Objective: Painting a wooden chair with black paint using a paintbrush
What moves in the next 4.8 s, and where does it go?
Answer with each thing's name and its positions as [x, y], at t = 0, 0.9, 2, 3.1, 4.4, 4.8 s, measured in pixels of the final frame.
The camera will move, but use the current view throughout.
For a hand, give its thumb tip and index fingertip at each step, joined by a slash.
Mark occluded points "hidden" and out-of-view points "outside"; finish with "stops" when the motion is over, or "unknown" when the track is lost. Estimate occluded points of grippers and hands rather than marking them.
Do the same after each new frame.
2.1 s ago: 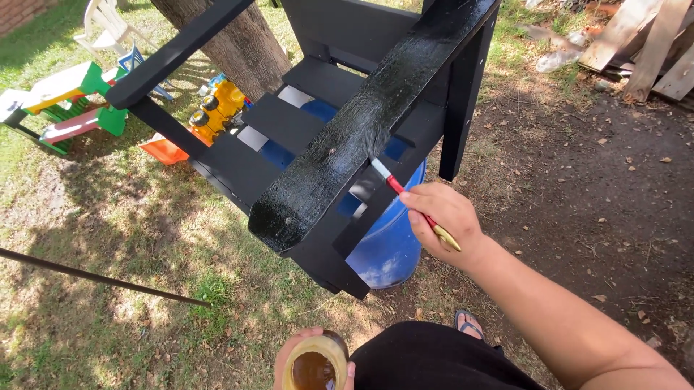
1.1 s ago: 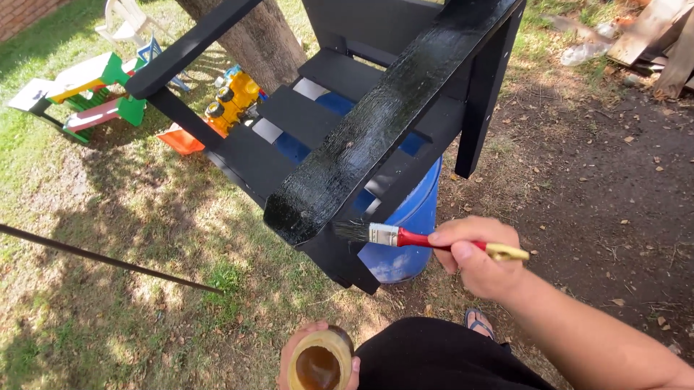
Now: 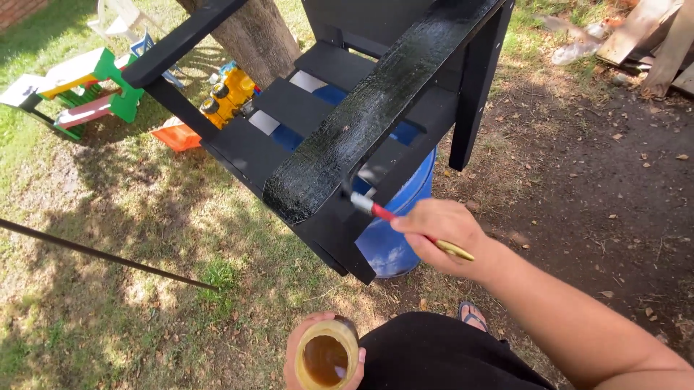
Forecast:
red-handled paintbrush: [395, 220] [441, 165] [425, 186] [439, 195] [528, 57] [567, 3]
small jar of amber varnish: [329, 353] [318, 346] [311, 345] [319, 343] [366, 286] [430, 234]
left hand: [362, 349]/[325, 320] [356, 350]/[317, 313] [343, 346]/[310, 313] [351, 346]/[316, 310] [371, 288]/[358, 272] [462, 234]/[416, 213]
right hand: [407, 233]/[395, 227] [466, 186]/[458, 174] [447, 191]/[441, 192] [460, 199]/[454, 203] [539, 66]/[536, 61] [578, 9]/[577, 2]

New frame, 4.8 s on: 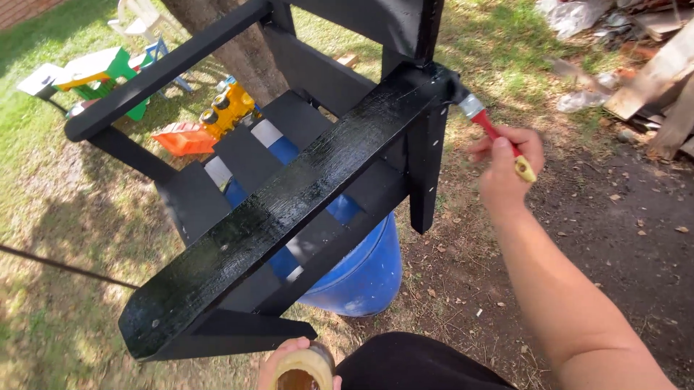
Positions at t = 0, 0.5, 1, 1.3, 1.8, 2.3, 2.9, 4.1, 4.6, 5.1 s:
red-handled paintbrush: [489, 129] [433, 276] outside outside outside outside outside [306, 344] outside outside
small jar of amber varnish: [304, 370] outside outside outside outside outside outside outside outside outside
left hand: [338, 375]/[299, 341] outside/[271, 360] outside outside outside outside outside outside outside outside

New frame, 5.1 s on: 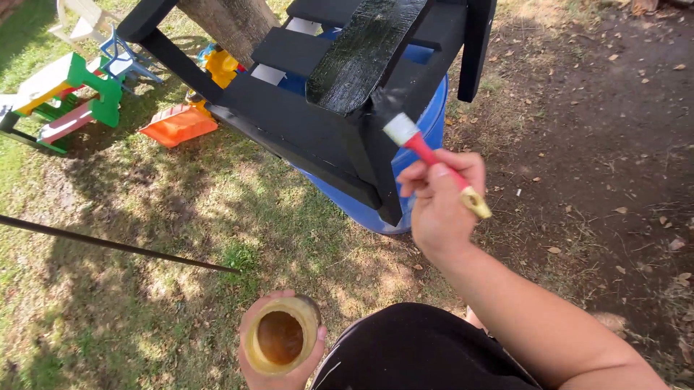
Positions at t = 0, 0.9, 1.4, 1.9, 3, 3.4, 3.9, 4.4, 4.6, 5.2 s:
red-handled paintbrush: [426, 154] [418, 152] [352, 208] [380, 181] [330, 207] [258, 175] [273, 176] [248, 201] [257, 188] [282, 180]
small jar of amber varnish: [282, 334] [283, 333] [212, 355] [171, 333] [205, 185] [180, 163] [168, 155] [175, 159] stops
left hand: [327, 333]/[281, 296] [322, 337]/[281, 301] [251, 358]/[211, 319] [205, 337]/[175, 299] [224, 205]/[222, 165] [195, 183]/[202, 150] [178, 177]/[185, 142] [186, 182]/[193, 149] [191, 184]/[199, 151] [192, 180]/[197, 147]
right hand: [437, 171]/[443, 162] [436, 162]/[438, 156] [364, 220]/[363, 217] [389, 201]/[385, 199] [323, 224]/[327, 207] [266, 187]/[239, 172] [264, 182]/[264, 185] [240, 221]/[242, 209] [246, 194]/[252, 202] [293, 198]/[271, 188]

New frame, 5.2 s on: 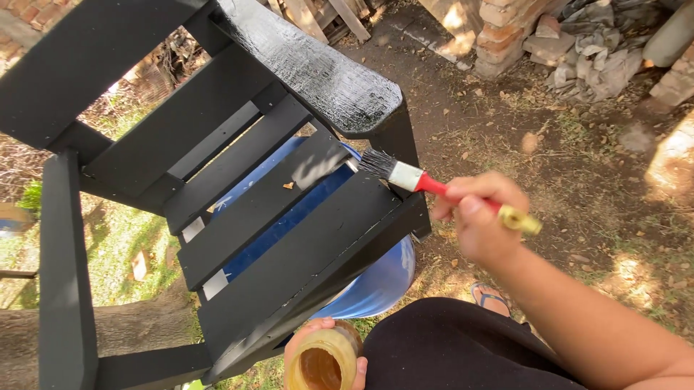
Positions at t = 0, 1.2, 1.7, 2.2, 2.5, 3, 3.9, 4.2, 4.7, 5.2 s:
red-handled paintbrush: [439, 188] [444, 172] [506, 122] [496, 130] [437, 182] [411, 118] [344, 98] [348, 99] [344, 125] [323, 113]
small jar of amber varnish: [324, 359] [328, 333] [323, 324] [323, 321] [323, 322] [331, 344] [370, 375] [368, 375] [360, 374] [355, 371]
left hand: [363, 354]/[321, 325] [368, 335]/[322, 303] [367, 325]/[320, 294] [366, 320]/[320, 288] [363, 320]/[319, 287] [348, 342]/[322, 306] [385, 376]/[350, 336] [381, 383]/[350, 336] [368, 384]/[345, 335] [377, 389]/[338, 333]
right hand: [462, 186]/[449, 197] [462, 181]/[438, 186] [519, 128]/[510, 135] [515, 138]/[506, 144] [458, 185]/[444, 193] [425, 130]/[406, 116] [340, 108]/[341, 102] [343, 108]/[340, 99] [340, 136]/[342, 130] [317, 129]/[317, 120]

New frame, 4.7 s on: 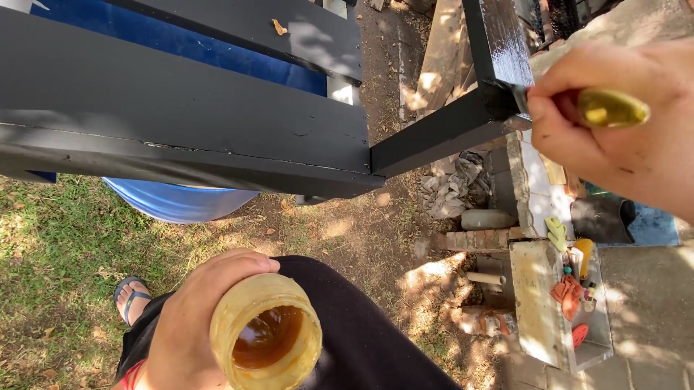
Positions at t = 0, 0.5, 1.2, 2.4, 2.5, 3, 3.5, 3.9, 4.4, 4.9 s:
red-handled paintbrush: [558, 104] [571, 70] [583, 108] outside outside outside [587, 15] outside [565, 63] outside
small jar of amber varnish: [266, 329] [266, 325] [265, 322] [211, 282] [209, 274] [173, 264] [164, 257] [160, 249] [162, 229] [164, 222]
left hand: [276, 350]/[269, 269] [286, 362]/[269, 262] [288, 342]/[270, 259] [237, 303]/[209, 232] [234, 300]/[208, 225] [201, 299]/[188, 208] [190, 289]/[180, 200] [184, 277]/[179, 195] [191, 260]/[186, 176] [196, 255]/[191, 169]
right hand: [535, 104]/[543, 102] [534, 69]/[544, 62] [560, 127]/[556, 111] unknown

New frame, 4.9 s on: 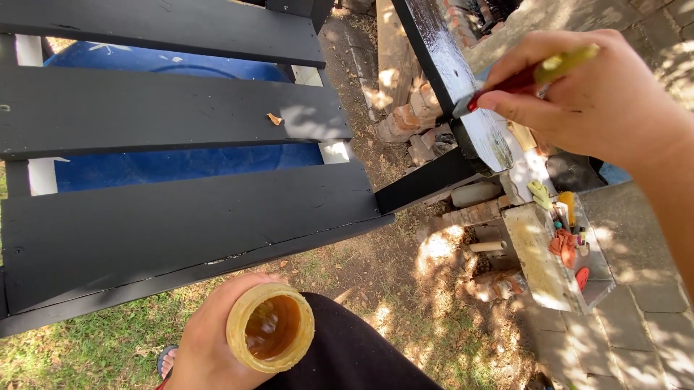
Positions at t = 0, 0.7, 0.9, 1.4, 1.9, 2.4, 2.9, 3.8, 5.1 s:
red-handled paintbrush: [507, 87] [548, 160] [549, 179] [533, 178] [559, 144] [515, 88] [502, 103] [499, 96] [468, 44]
small jar of amber varnish: [270, 327] [299, 327] [312, 328] [327, 337] [326, 348] [317, 356] [316, 358] [313, 358] [309, 357]
left hand: [299, 343]/[274, 279] [325, 344]/[303, 288] [340, 344]/[318, 290] [354, 346]/[328, 299] [356, 357]/[325, 310] [346, 364]/[312, 316] [344, 368]/[307, 316] [342, 366]/[304, 319] [336, 362]/[295, 319]
right hand: [482, 107]/[507, 120] [533, 173]/[525, 171] [535, 185]/[535, 187] [529, 183]/[535, 190] [539, 158]/[526, 158] [506, 81]/[516, 81] [488, 117]/[524, 117] [484, 116]/[505, 123] [457, 62]/[473, 66]

